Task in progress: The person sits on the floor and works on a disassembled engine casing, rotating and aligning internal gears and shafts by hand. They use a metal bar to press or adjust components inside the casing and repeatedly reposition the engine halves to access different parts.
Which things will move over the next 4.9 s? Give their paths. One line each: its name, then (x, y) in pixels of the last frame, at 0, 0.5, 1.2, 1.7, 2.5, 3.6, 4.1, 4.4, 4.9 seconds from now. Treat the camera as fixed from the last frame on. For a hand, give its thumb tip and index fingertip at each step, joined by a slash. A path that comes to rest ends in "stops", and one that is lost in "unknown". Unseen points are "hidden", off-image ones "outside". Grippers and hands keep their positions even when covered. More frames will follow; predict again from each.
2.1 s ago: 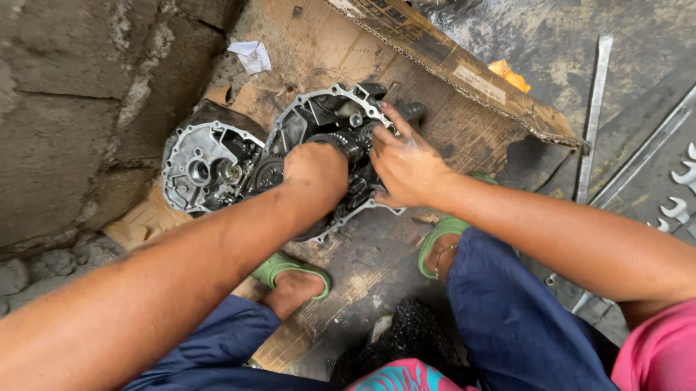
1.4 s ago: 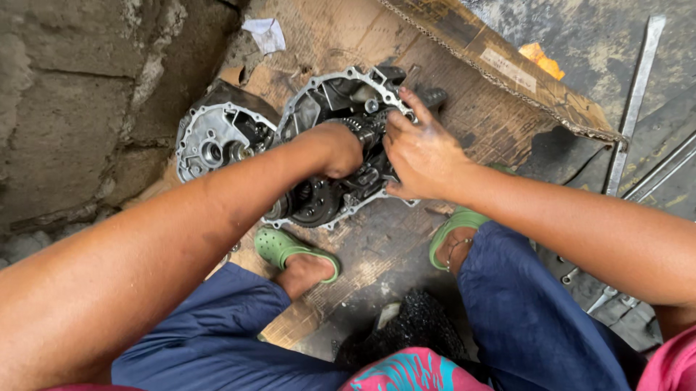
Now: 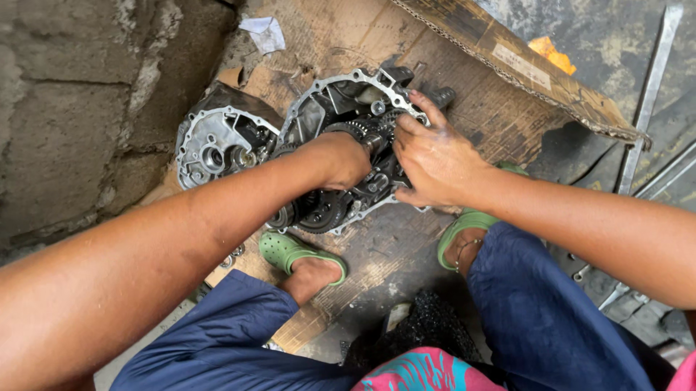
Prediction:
countershaft with stacked gears: (350, 140) (351, 138) (350, 138) (349, 138) (343, 136) (346, 132) (351, 134) (347, 128) (353, 125)
left hand: (353, 169)/(349, 171) (343, 171)/(339, 170) (354, 159)/(340, 160) (359, 157)/(336, 162) (359, 152)/(345, 159) (354, 159)/(347, 155) (361, 154)/(352, 150) (365, 148)/(356, 143) (368, 138)/(358, 133)
right hand: (402, 194)/(410, 148) (400, 192)/(410, 146) (401, 196)/(411, 149) (398, 194)/(404, 146) (395, 192)/(406, 146) (400, 189)/(412, 150) (404, 179)/(410, 149) (404, 185)/(417, 144) (409, 177)/(425, 149)

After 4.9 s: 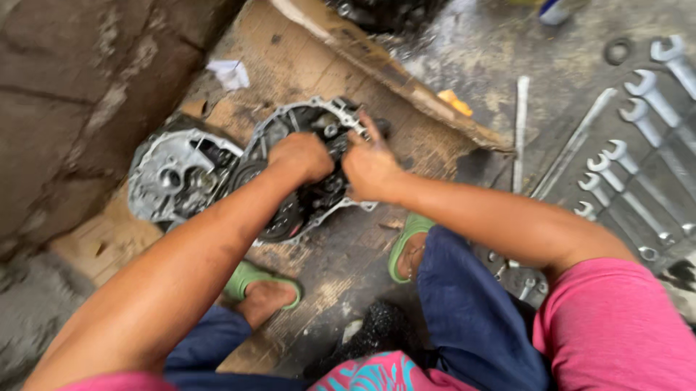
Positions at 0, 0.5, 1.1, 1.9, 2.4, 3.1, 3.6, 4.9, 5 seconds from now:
countershaft with stacked gears: (310, 152) (310, 153) (299, 165) stops
left hand: (322, 162)/(313, 159) (320, 166)/(313, 162) (293, 177)/(294, 188) (330, 180)/(317, 196) (312, 180)/(324, 188) (315, 186)/(323, 184) (312, 187)/(320, 185) (269, 188)/(234, 177) (274, 188)/(246, 181)
right hand: (356, 195)/(369, 173) (354, 200)/(362, 166) (380, 185)/(379, 170) (362, 187)/(373, 178) (357, 185)/(371, 176) (350, 186)/(364, 179) stops

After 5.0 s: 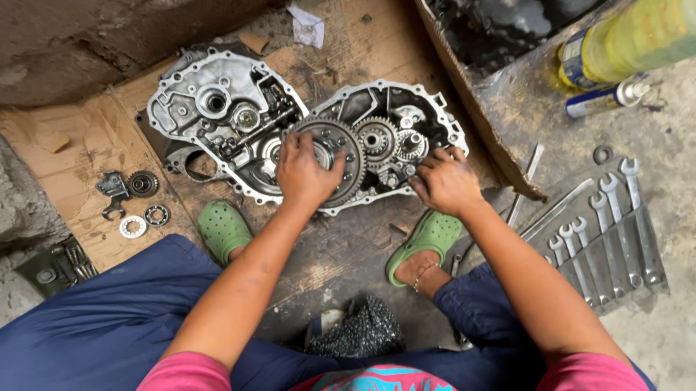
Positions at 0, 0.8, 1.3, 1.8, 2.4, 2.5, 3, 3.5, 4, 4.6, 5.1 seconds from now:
left hand: (340, 153)/(312, 134) (335, 165)/(315, 138) (314, 144)/(288, 140) (318, 146)/(296, 141) (264, 151)/(266, 152) (267, 146)/(272, 147) (300, 171)/(269, 153) (322, 176)/(292, 122) (315, 180)/(312, 126) (317, 183)/(288, 129) (268, 162)/(267, 152)
right hand: (410, 184)/(422, 180) (408, 188)/(422, 184) (405, 189)/(421, 189) (404, 190)/(417, 187) (410, 185)/(422, 180) (409, 183)/(422, 178) (409, 187)/(423, 183) (403, 183)/(414, 175) (404, 181)/(416, 175) (405, 191)/(415, 185) (355, 198)/(346, 189)

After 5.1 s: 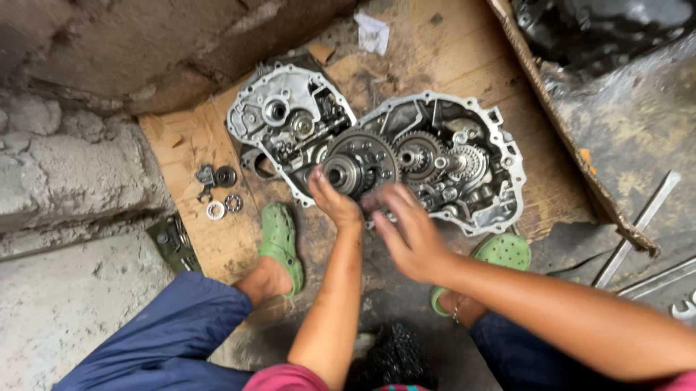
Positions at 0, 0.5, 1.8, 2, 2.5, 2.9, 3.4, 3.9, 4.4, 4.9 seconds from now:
left hand: (315, 171)/(318, 161) (324, 161)/(329, 154) (325, 160)/(332, 136) (328, 164)/(336, 139) (326, 164)/(334, 142) (327, 161)/(334, 144) (331, 164)/(346, 143) (324, 149)/(342, 130) (331, 148)/(334, 137) (341, 157)/(344, 146)
right hand: (379, 217)/(373, 207) (339, 161)/(347, 150) (350, 156)/(359, 140) (352, 161)/(361, 144) (352, 160)/(366, 145) (348, 161)/(357, 144) (350, 164)/(365, 148) (352, 156)/(366, 143) (341, 137)/(341, 134) (350, 154)/(357, 142)

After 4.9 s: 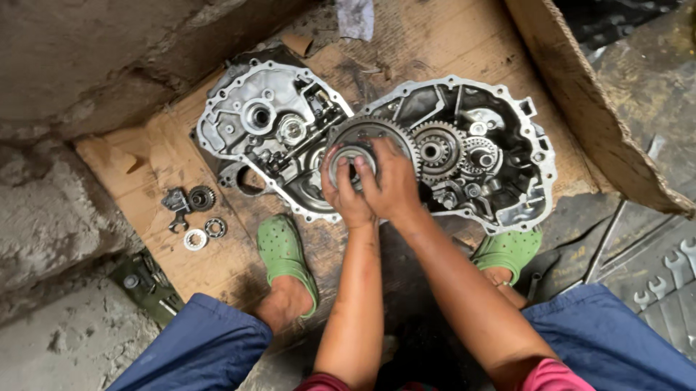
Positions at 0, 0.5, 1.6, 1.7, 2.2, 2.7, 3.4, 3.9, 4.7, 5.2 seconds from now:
input shaft with small gears: (482, 156) (482, 156) (482, 156) (482, 156) (469, 149) (475, 146) (473, 145) (466, 147) (478, 156) (478, 156)
left hand: (341, 160)/(340, 147) (345, 166)/(345, 152) (361, 143)/(348, 129) (374, 139)/(350, 131) (373, 145)/(353, 136) (374, 146)/(351, 137) (375, 147)/(355, 140) (372, 147)/(350, 138) (370, 145)/(349, 135) (377, 140)/(355, 132)
right hand: (360, 156)/(364, 141) (367, 165)/(369, 143) (349, 216)/(347, 188) (405, 202)/(397, 184) (485, 148)/(463, 156) (442, 148)/(458, 159) (435, 156)/(468, 166) (440, 167)/(458, 168) (523, 118)/(527, 104) (530, 116)/(542, 114)

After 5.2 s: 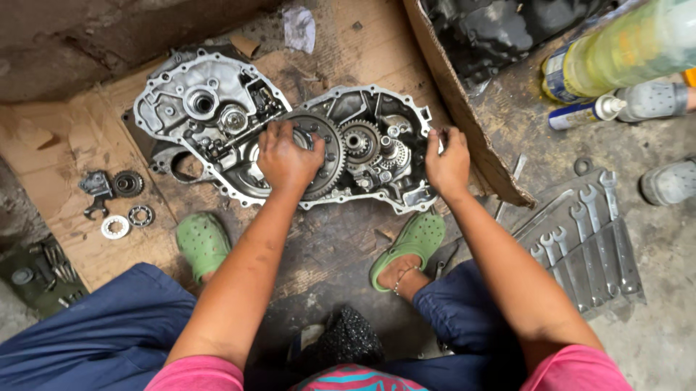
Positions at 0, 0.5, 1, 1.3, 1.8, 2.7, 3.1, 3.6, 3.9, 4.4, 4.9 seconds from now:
left hand: (313, 136)/(294, 127) (320, 140)/(296, 124) (345, 196)/(339, 175) (361, 212)/(373, 174) (365, 190)/(367, 177) (378, 224)/(380, 219) (390, 227)/(392, 217) (344, 219)/(340, 208) (351, 218)/(348, 202) (373, 195)/(363, 171) (371, 193)/(351, 173)
right hand: (434, 131)/(443, 132) (428, 141)/(444, 140) (427, 138)/(445, 137) (426, 136)/(443, 136) (426, 142)/(443, 143) (426, 143)/(443, 143) (432, 151)/(446, 147) (434, 153)/(449, 148) (435, 152)/(449, 146) (429, 147)/(444, 144) (427, 147)/(443, 144)

